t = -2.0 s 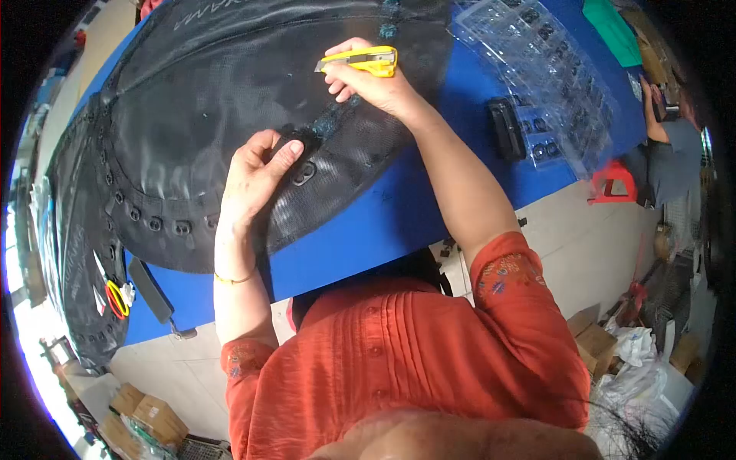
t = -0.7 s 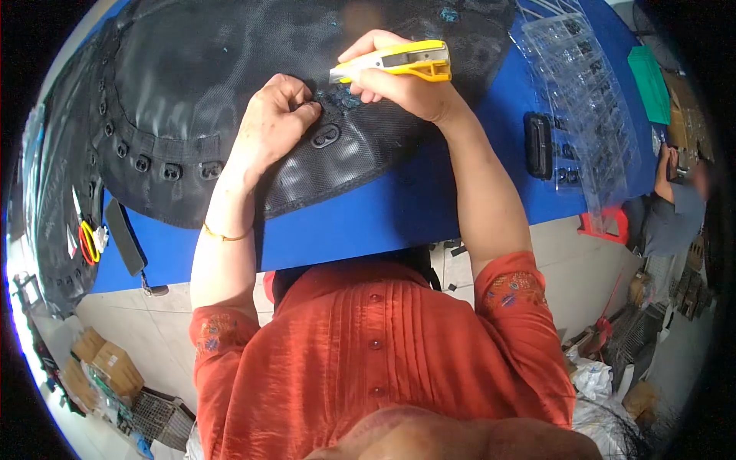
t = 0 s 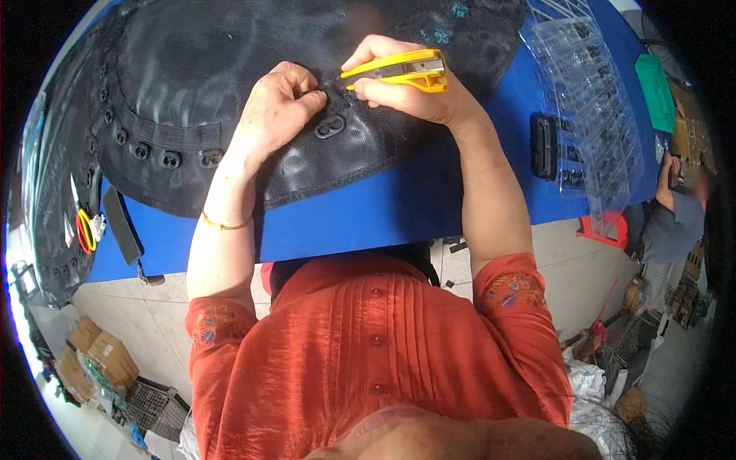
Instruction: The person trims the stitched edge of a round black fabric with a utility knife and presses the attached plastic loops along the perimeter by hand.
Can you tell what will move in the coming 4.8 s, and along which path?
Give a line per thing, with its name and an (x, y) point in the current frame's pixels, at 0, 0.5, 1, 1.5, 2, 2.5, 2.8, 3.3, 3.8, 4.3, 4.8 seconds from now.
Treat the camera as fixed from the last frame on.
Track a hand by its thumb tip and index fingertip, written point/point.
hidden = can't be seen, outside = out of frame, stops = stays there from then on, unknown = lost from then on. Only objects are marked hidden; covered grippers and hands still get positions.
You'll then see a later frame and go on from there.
yellow utility knife: (398, 70) (405, 71) (407, 67) (408, 65) (409, 61) (411, 56) (411, 56) (417, 50) (402, 63) (401, 66) (408, 60)
left hand: (319, 95)/(303, 97) (320, 96)/(302, 99) (318, 99)/(298, 102) (319, 100)/(305, 104) (318, 100)/(308, 101) (315, 101)/(309, 100) (336, 95)/(309, 93) (326, 106)/(301, 106) stops
right hand: (359, 86)/(355, 71) (369, 89)/(355, 79) (371, 91)/(357, 83) (375, 88)/(360, 85) (374, 86)/(360, 81) (387, 87)/(374, 92) (382, 89)/(372, 91) (363, 70)/(363, 75) (351, 80)/(350, 69) (355, 85)/(355, 76) (359, 84)/(353, 76)

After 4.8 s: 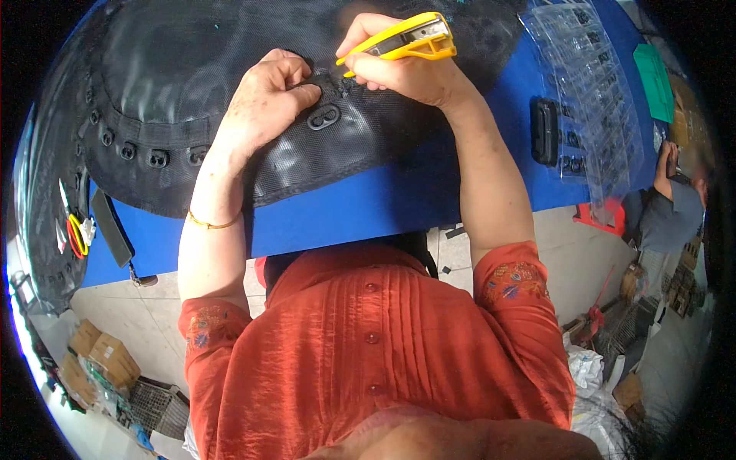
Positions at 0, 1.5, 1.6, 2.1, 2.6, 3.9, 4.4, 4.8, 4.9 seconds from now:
yellow utility knife: (403, 40) (414, 25) (412, 26) (416, 19) (434, 10) (397, 28) (410, 38) (399, 70) (398, 75)
left hand: (313, 91)/(294, 91) (317, 87)/(298, 85) (325, 86)/(301, 82) (311, 74)/(296, 75) (214, 33)/(241, 6) (240, 175)/(192, 148) (220, 164)/(182, 135) (195, 156)/(168, 127) (190, 160)/(164, 134)
right hand: (350, 67)/(343, 58) (365, 44)/(380, 60) (364, 43)/(378, 59) (367, 19)/(381, 44) (387, 0)/(384, 23) (362, 21)/(361, 7) (372, 27)/(368, 17) (361, 61)/(360, 55) (360, 70)/(359, 62)

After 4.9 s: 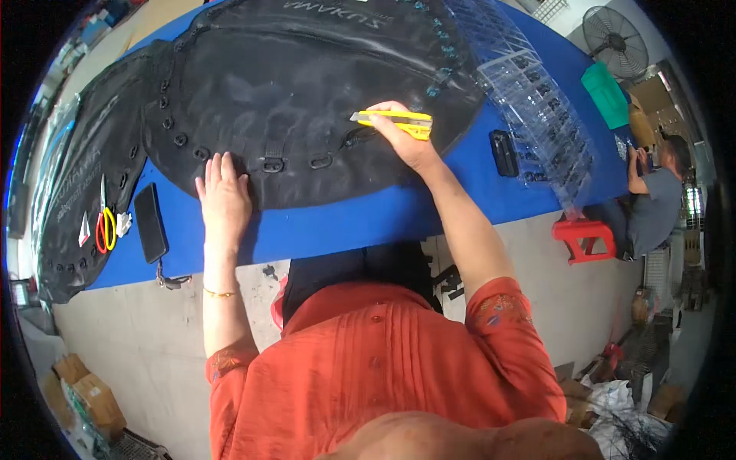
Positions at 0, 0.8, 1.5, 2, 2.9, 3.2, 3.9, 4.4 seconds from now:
yellow utility knife: (394, 121) (353, 119) (346, 127) (347, 126) (346, 126) (347, 127) (356, 127) (359, 127)
left hand: (244, 176)/(228, 151) (345, 192)/(324, 162) stops
right hand: (372, 118)/(371, 114) (333, 134)/(324, 126) (328, 145)/(321, 141) (328, 145)/(320, 137) (327, 144)/(321, 139) (329, 144)/(323, 141) (338, 144)/(332, 138) (341, 143)/(335, 137)

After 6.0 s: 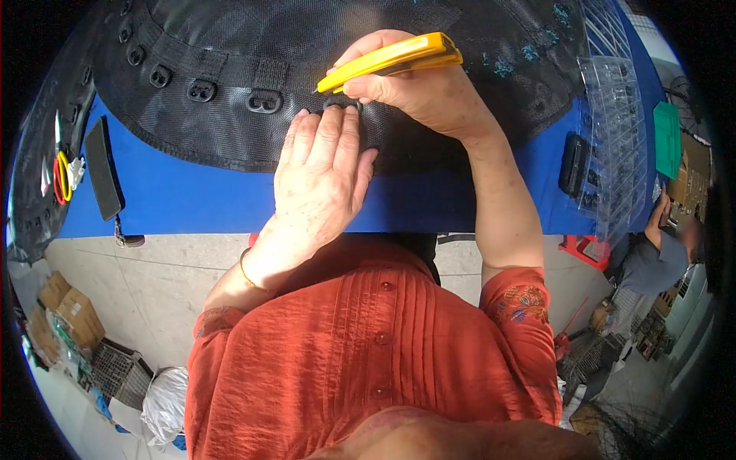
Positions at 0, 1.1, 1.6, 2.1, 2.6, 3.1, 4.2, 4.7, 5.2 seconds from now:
yellow utility knife: (391, 61) (397, 59) (395, 61) (398, 59) (396, 61) (398, 66) (404, 64) (406, 69) (418, 71)
right hand: (348, 91)/(345, 70) (352, 92)/(352, 72) (352, 91)/(351, 71) (357, 89)/(354, 70) (354, 94)/(350, 73) (360, 95)/(356, 77) (363, 95)/(360, 77) (369, 95)/(364, 80) (383, 95)/(380, 80)

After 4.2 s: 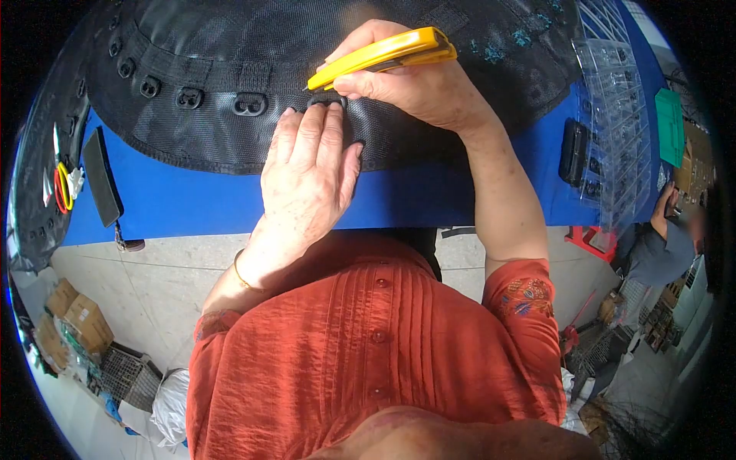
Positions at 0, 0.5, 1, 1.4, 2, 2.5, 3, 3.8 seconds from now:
yellow utility knife: (382, 55) (385, 60) (398, 61) (406, 62) (410, 63) (413, 66) (419, 68) (378, 62)
right hand: (342, 90)/(338, 72) (348, 89)/(343, 74) (362, 88)/(359, 73) (372, 88)/(367, 73) (374, 88)/(370, 70) (373, 92)/(377, 74) (380, 96)/(384, 75) (344, 92)/(338, 75)

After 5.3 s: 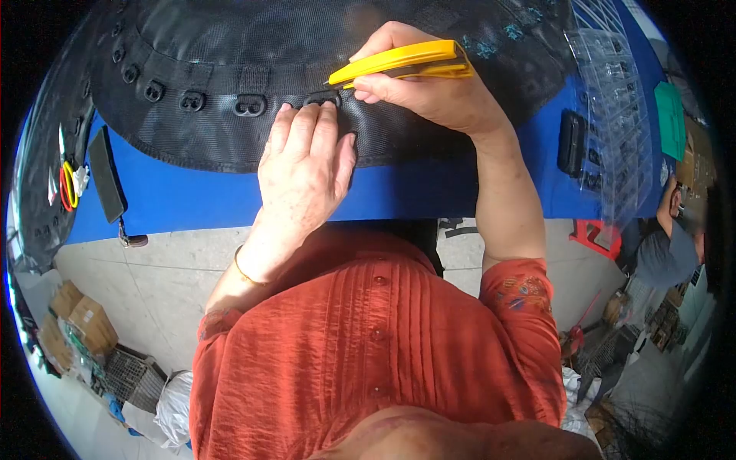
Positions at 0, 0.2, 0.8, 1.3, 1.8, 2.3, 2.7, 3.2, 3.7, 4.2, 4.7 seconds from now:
yellow utility knife: (399, 62) (403, 61) (408, 59) (409, 52) (389, 59) (372, 67) (364, 66) (371, 60) (368, 65) (373, 62) (369, 68)
right hand: (362, 91)/(365, 73) (364, 89)/(366, 70) (371, 84)/(372, 68) (374, 72)/(369, 49) (359, 74)/(351, 55) (339, 100)/(329, 75) (329, 103)/(318, 91) (337, 95)/(332, 77) (334, 97)/(330, 85) (338, 94)/(333, 78) (337, 100)/(330, 86)

